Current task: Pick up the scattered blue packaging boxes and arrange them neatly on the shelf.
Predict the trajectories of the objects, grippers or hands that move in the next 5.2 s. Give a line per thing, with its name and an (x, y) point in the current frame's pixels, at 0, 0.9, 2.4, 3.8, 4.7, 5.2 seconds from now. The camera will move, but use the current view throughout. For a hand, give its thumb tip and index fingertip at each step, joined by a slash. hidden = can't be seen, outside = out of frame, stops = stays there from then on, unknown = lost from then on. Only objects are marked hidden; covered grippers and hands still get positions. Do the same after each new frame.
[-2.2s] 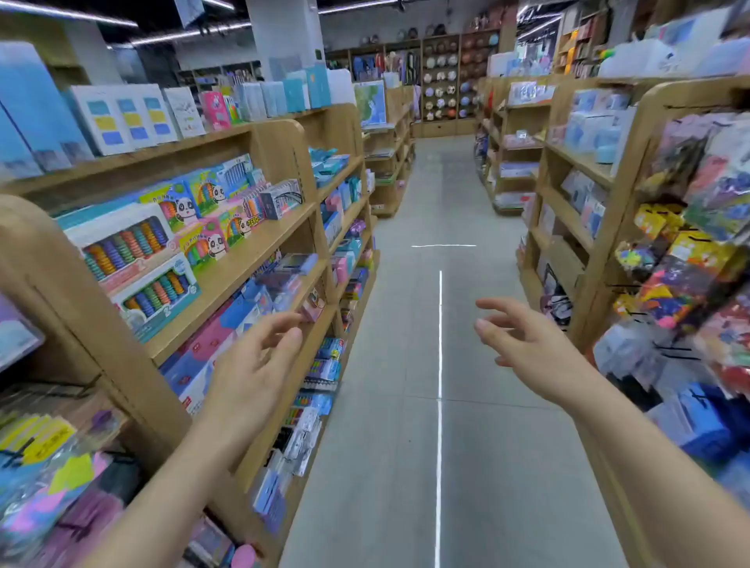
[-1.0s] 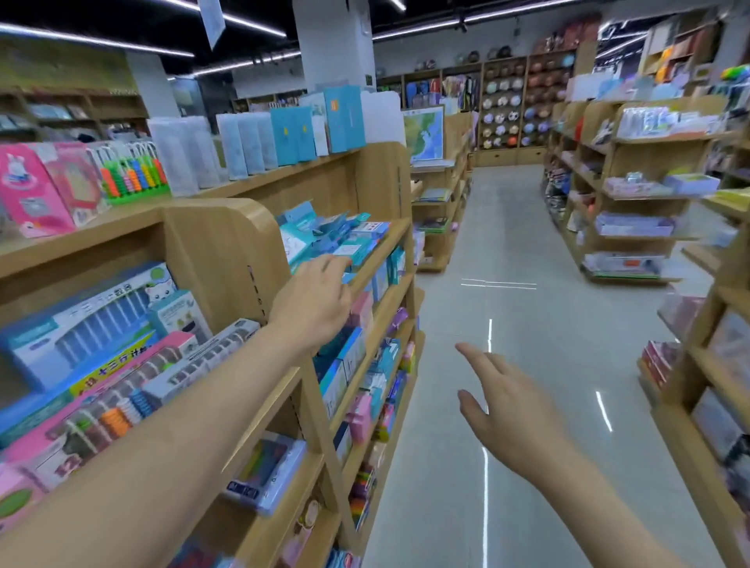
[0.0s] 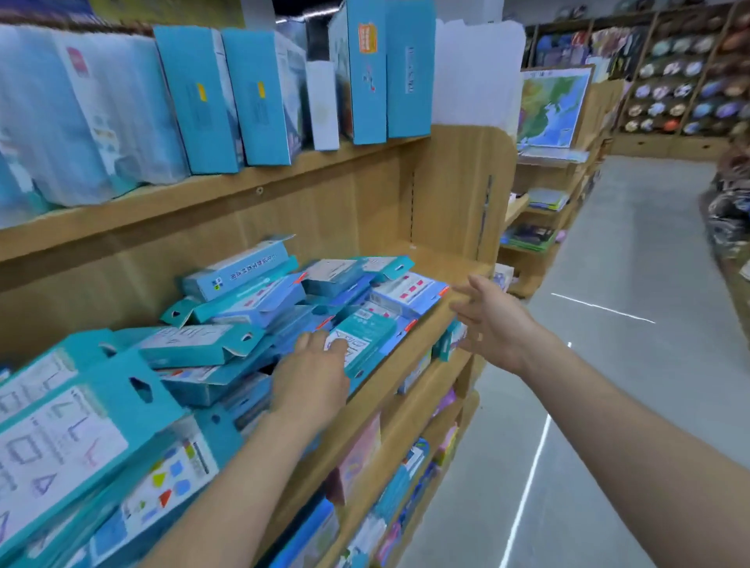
tall teal and white geometry box: (384, 267) (377, 263) (447, 246) (418, 255) (440, 194) (404, 199)
small light blue math kit box: (332, 275) (332, 275) (332, 275) (379, 272) (401, 216) (363, 231)
left hand: (335, 364)/(339, 340) (337, 311)/(328, 309) (400, 257)/(386, 244) (373, 223)/(370, 237) (420, 221)/(423, 183) (374, 229)/(372, 199)
right hand: (465, 272)/(445, 287) (388, 278)/(376, 258) (440, 222)/(440, 216) (406, 218)/(394, 232) (434, 199)/(431, 172) (392, 201)/(408, 175)

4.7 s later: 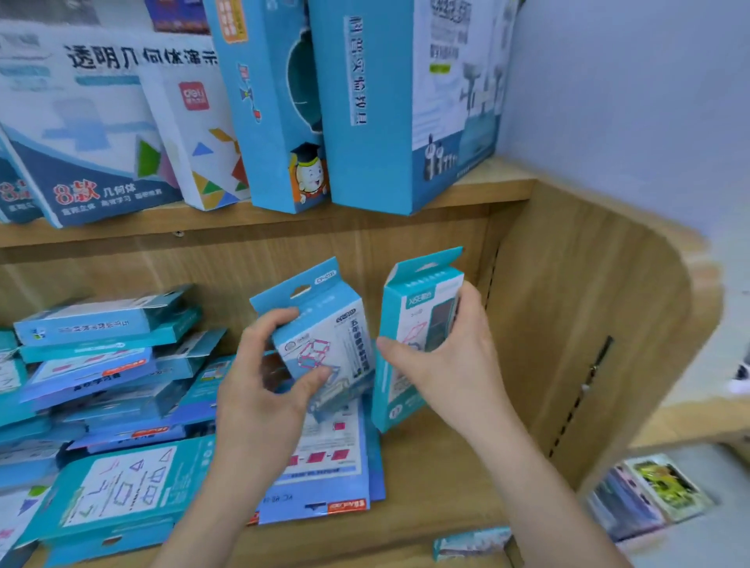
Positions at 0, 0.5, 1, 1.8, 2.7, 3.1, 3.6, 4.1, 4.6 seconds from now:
tall teal and white geometry box: (416, 337) (434, 295) (458, 292) (459, 288) (459, 288) (459, 288) (459, 288) (457, 283) (458, 289)
small light blue math kit box: (325, 342) (318, 324) (395, 304) (413, 317) (416, 346) (395, 314) stops
blue-topped box with green circle: hidden (348, 352) (348, 352) (348, 352) (346, 346) (335, 338) (308, 333) stops
left hand: (331, 372)/(307, 320) (313, 333)/(304, 292) (391, 308)/(388, 270) (391, 329)/(402, 293) (349, 329)/(347, 328) (336, 309)/(343, 299) (374, 342)/(379, 293) (374, 327)/(381, 294) (379, 329)/(378, 296)
right hand: (374, 347)/(426, 285) (406, 292)/(470, 257) (434, 314)/(489, 284) (395, 346)/(435, 284) (417, 348)/(429, 319) (402, 316)/(411, 289) (419, 316)/(421, 297) (435, 309)/(449, 258) (449, 305)/(467, 252)

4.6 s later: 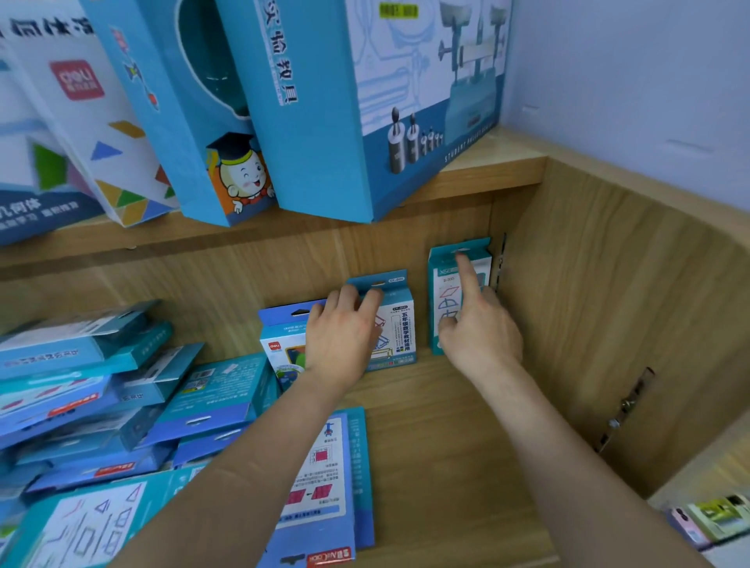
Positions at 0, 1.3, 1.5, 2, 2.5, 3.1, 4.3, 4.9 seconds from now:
left hand: (369, 339)/(366, 303) outside outside outside outside outside outside outside
right hand: (447, 311)/(467, 249) outside outside outside outside outside outside outside

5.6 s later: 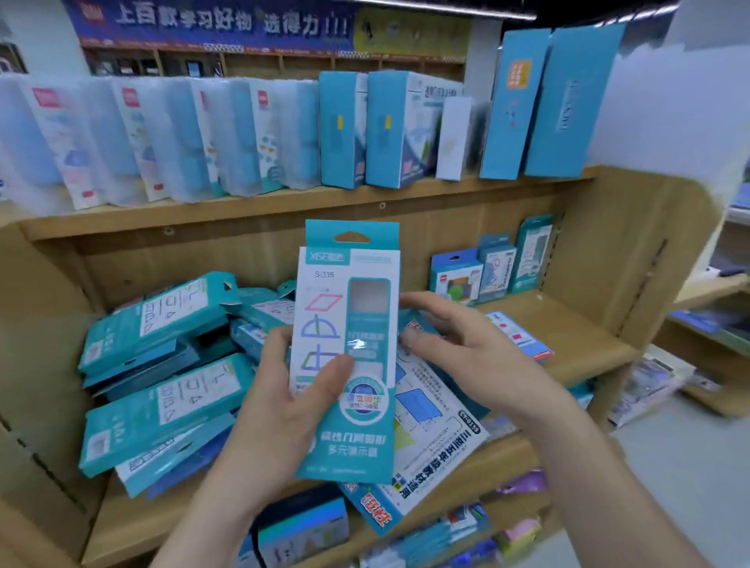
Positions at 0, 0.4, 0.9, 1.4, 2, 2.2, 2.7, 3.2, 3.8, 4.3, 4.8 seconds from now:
tall teal and white geometry box: (346, 351) (603, 317) (610, 272) (583, 302) (558, 264) (552, 256) (556, 245) stops
white box with yellow and blue shapes: (416, 433) (656, 401) (551, 313) (512, 331) stops
blue-topped box with green circle: (427, 305) (427, 305) (427, 305) (427, 305) (427, 305) (427, 305) (427, 305) (427, 305) (432, 300) (446, 297) (454, 284)
blue-topped box with green circle: hidden hidden hidden (450, 319) (450, 319) (450, 319) (450, 319) (450, 319) (450, 319) (445, 308) (441, 298)
left hand: (347, 359)/(331, 339) (622, 317)/(576, 308) (513, 302)/(532, 284) (487, 326)/(485, 315) (549, 261)/(543, 258) (541, 256)/(530, 255) (537, 253)/(528, 229) (461, 291)/(470, 282) (431, 316)/(450, 289) (429, 290)/(446, 269) (434, 268)/(425, 243)
right hand: (400, 324)/(384, 300) (619, 318)/(592, 304) (617, 263)/(607, 262) (589, 289)/(582, 281) (574, 279)/(569, 257) (564, 285)/(562, 258) (559, 262)/(557, 231) (521, 270)/(504, 252) (505, 318)/(477, 293) (495, 314)/(470, 275) (467, 273)/(464, 258)

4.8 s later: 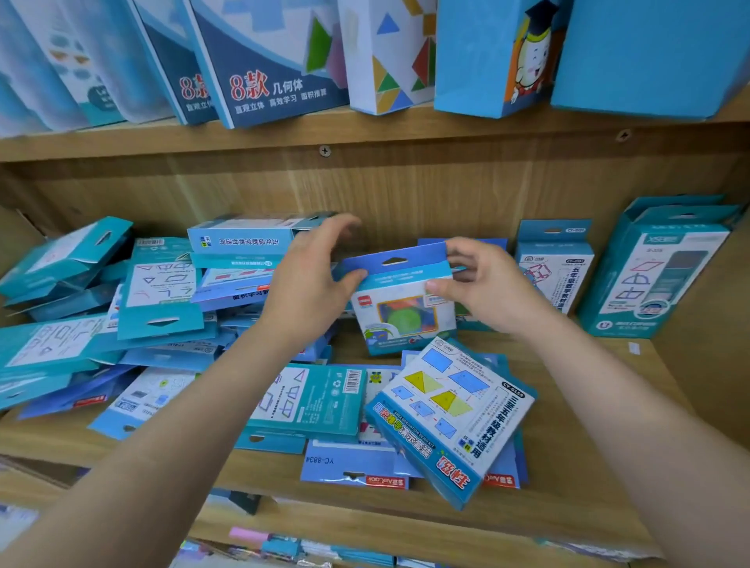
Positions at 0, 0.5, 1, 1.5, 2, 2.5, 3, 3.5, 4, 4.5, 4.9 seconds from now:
blue-topped box with green circle: (480, 281) (480, 281) (480, 281) (480, 281) (480, 281) (480, 281) (477, 256) (479, 276) (484, 238) stops
blue-topped box with green circle: (401, 299) (490, 275) (516, 314) (513, 316) (537, 322) (535, 311) (504, 306) (619, 305) (484, 298) (477, 293) (475, 291)
blue-topped box with green circle: (383, 311) (382, 293) (383, 289) (385, 282) (396, 272) (395, 271) (394, 270) (394, 271) (394, 271) (399, 283) (411, 270)
left hand: (363, 268)/(357, 225) (353, 285)/(354, 269) (347, 269)/(352, 254) (366, 258)/(374, 239) (415, 295)/(425, 252) (428, 290)/(429, 267) (440, 285)/(445, 257) (444, 273)/(460, 249) (409, 291)/(422, 277) (401, 285)/(391, 246) (384, 278)/(388, 249)
right hand: (423, 287)/(421, 262) (516, 267)/(522, 239) (539, 310)/(552, 279) (537, 316)/(536, 268) (559, 332)/(559, 277) (553, 308)/(556, 263) (518, 303)/(523, 260) (639, 309)/(658, 266) (507, 292)/(504, 256) (505, 283)/(507, 249) (502, 276)/(511, 246)

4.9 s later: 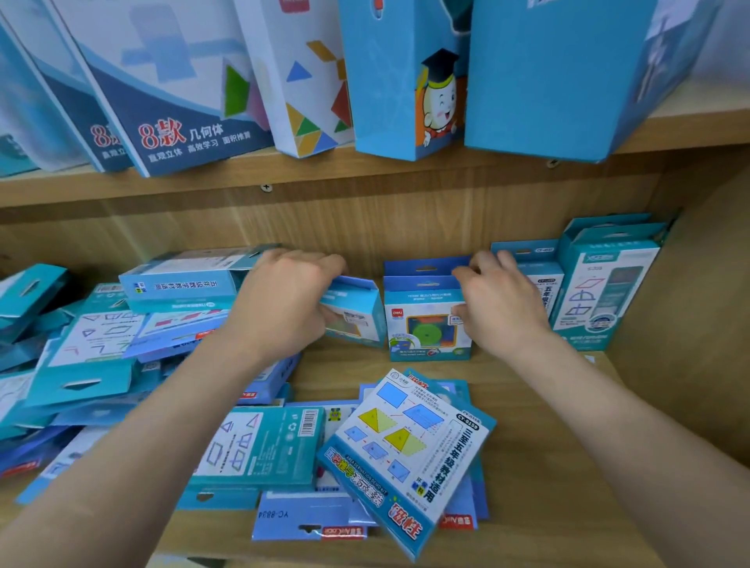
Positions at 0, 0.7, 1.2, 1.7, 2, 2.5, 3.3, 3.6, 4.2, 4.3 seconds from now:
white box with yellow and blue shapes: (405, 457) (405, 457) (420, 447) (380, 389) (344, 328) (331, 310) (329, 302) stops
blue-topped box with green circle: (428, 319) (425, 280) stops
blue-topped box with green circle: (348, 310) (458, 343) (467, 364) (467, 364) (467, 364) (467, 364) (396, 332) (407, 326) (415, 325) (415, 326)
left hand: (331, 314)/(333, 285) (438, 299)/(445, 263) (440, 486)/(391, 383) (351, 379)/(345, 364) (277, 378)/(276, 355) (253, 336)/(263, 302) (397, 347)/(377, 318) (402, 325)/(387, 318) (392, 329)/(385, 318) (390, 331)/(385, 321)
right hand: (454, 301)/(460, 271) (468, 323)/(472, 291) (470, 406)/(474, 398) (419, 412)/(429, 336) (372, 338)/(362, 283) (352, 307)/(356, 275) (472, 296)/(493, 306) (451, 302)/(469, 298) (426, 302)/(429, 296) (427, 296)/(428, 291)

